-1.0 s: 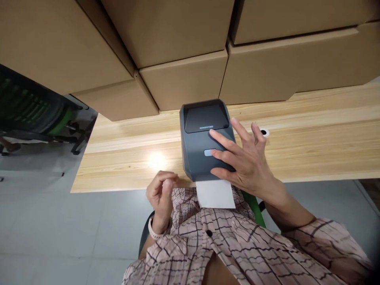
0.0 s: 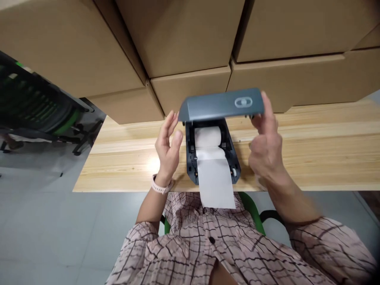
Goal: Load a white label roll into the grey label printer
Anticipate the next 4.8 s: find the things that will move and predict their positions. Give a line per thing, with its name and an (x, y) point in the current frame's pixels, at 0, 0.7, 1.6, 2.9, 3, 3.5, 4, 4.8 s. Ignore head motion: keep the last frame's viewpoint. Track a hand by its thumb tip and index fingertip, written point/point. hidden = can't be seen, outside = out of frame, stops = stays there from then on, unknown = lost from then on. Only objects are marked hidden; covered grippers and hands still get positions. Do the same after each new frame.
large white label roll: (208, 137) (208, 137) (248, 123) (240, 127) stops
small white label roll with black core: hidden hidden hidden (270, 151) (229, 154) (207, 148) stops
left hand: (180, 137)/(173, 114) (198, 145)/(186, 118) (191, 148)/(189, 125) (191, 148)/(190, 127) (191, 148)/(190, 127) (191, 148)/(190, 126) (196, 145)/(192, 127) (199, 143)/(181, 124)

